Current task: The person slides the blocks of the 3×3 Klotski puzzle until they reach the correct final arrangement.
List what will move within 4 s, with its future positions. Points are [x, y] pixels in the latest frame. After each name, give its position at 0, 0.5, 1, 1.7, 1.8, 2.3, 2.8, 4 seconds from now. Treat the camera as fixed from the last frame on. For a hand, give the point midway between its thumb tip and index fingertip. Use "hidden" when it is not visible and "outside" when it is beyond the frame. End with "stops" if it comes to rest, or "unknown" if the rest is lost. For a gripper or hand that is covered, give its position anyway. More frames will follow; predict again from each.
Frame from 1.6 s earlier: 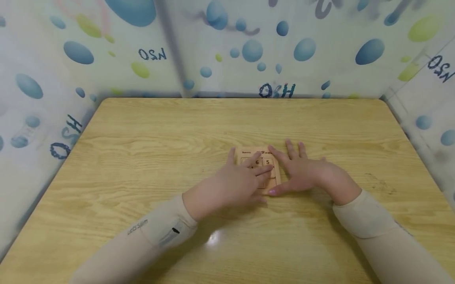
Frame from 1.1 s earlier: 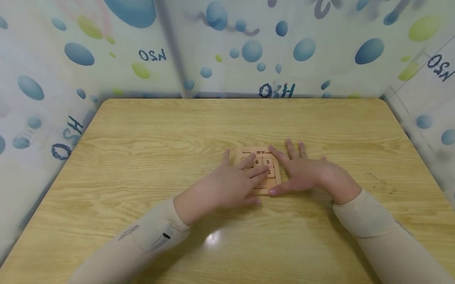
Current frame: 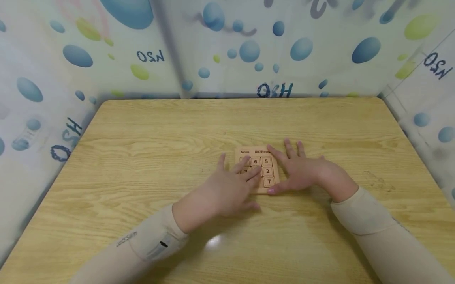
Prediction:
wooden number 2 tile: [267, 171] [267, 171] [267, 171] [267, 171] [267, 171] [267, 171] [268, 170] [259, 162]
wooden number 4 tile: [257, 172] [257, 181] stops
wooden number 5 tile: [266, 161] [266, 161] [266, 161] [266, 161] [266, 161] [258, 161] stops
wooden number 6 tile: [255, 162] [255, 162] [256, 166] [256, 171] hidden hidden hidden [259, 170]
left hand: [259, 191] [259, 204] unknown

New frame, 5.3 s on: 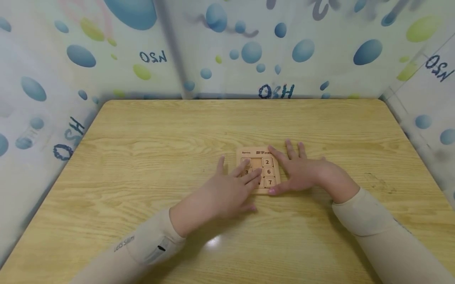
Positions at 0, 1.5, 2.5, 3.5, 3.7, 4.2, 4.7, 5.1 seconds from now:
wooden number 4 tile: [259, 183] [259, 183] [259, 183] [259, 182] [261, 183] [270, 182] stops
wooden number 5 tile: [257, 172] [258, 172] [258, 172] [258, 172] [258, 172] [258, 173] [258, 183] [260, 183]
wooden number 6 tile: [269, 171] [269, 171] [267, 163] stops
left hand: [258, 191] [257, 192] [265, 185] [256, 196] [258, 198] [258, 190] [255, 201] [245, 188]

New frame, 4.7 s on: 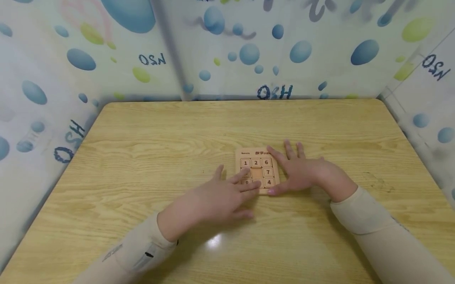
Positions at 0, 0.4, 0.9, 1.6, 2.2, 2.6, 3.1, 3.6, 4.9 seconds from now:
wooden number 3 tile: [246, 173] [246, 173] [258, 171] stops
wooden number 5 tile: [257, 183] [258, 183] [258, 183] [256, 182] [247, 182] hidden hidden hidden hidden
wooden number 7 tile: [268, 172] [268, 172] [268, 172] [268, 172] [268, 172] [268, 172] [268, 174] [268, 174] [269, 182]
wooden number 8 tile: [247, 183] [247, 183] [247, 180] [246, 172] [246, 172] hidden hidden hidden hidden
left hand: [254, 201] [244, 188] [250, 194] [253, 195] [253, 199] [264, 199] [265, 195] [265, 191] [265, 189]

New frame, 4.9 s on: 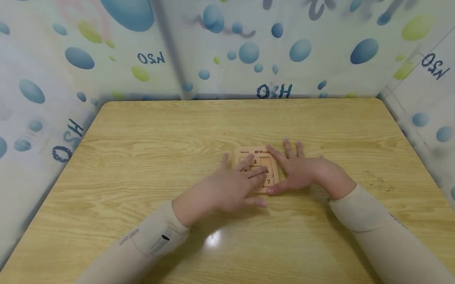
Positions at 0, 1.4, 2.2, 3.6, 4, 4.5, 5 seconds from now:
wooden number 2 tile: [255, 161] hidden [268, 169] stops
wooden number 3 tile: [257, 170] [257, 170] [257, 170] [260, 160] [266, 161] stops
wooden number 6 tile: [267, 170] [267, 171] [266, 171] hidden [256, 171] [256, 161] [255, 161]

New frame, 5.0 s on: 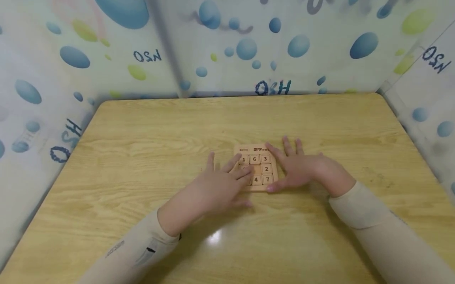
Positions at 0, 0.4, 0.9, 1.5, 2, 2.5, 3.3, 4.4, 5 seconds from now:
wooden number 2 tile: [266, 169] [266, 169] [266, 169] [266, 169] [266, 169] [265, 169] hidden hidden [253, 159]
wooden number 3 tile: [265, 159] [265, 159] [265, 159] [265, 159] [265, 159] [265, 159] [265, 160] [266, 168] [266, 168]
wooden number 4 tile: [256, 180] [255, 169] [255, 169] [255, 169] [244, 169] hidden hidden hidden hidden
wooden number 6 tile: [255, 159] [255, 159] [255, 159] [255, 159] [255, 159] [255, 159] hidden [263, 159] [265, 158]
wooden number 8 tile: hidden hidden [244, 169] [244, 180] hidden hidden hidden hidden hidden
left hand: [252, 189] [254, 188] [252, 198] [244, 201] [249, 188] [265, 187] [267, 176] [266, 174] [258, 179]

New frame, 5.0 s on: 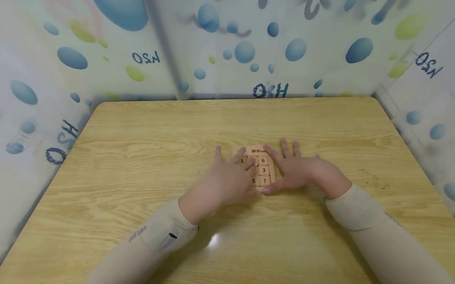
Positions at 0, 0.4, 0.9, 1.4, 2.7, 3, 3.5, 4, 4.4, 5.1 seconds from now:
wooden number 1 tile: [242, 161] [242, 161] [242, 161] [242, 170] hidden hidden hidden hidden hidden hidden
wooden number 3 tile: [264, 170] [264, 170] [264, 170] [264, 170] [264, 170] [264, 170] [263, 162] stops
wooden number 4 tile: hidden hidden [251, 170] [253, 170] hidden hidden hidden [262, 169] [264, 170] hidden
wooden number 6 tile: [263, 160] [263, 160] [263, 160] [263, 160] hidden [253, 161] [252, 161] [252, 161] [252, 161] hidden
left hand: [256, 181] [262, 190] [251, 190] [244, 190] unknown

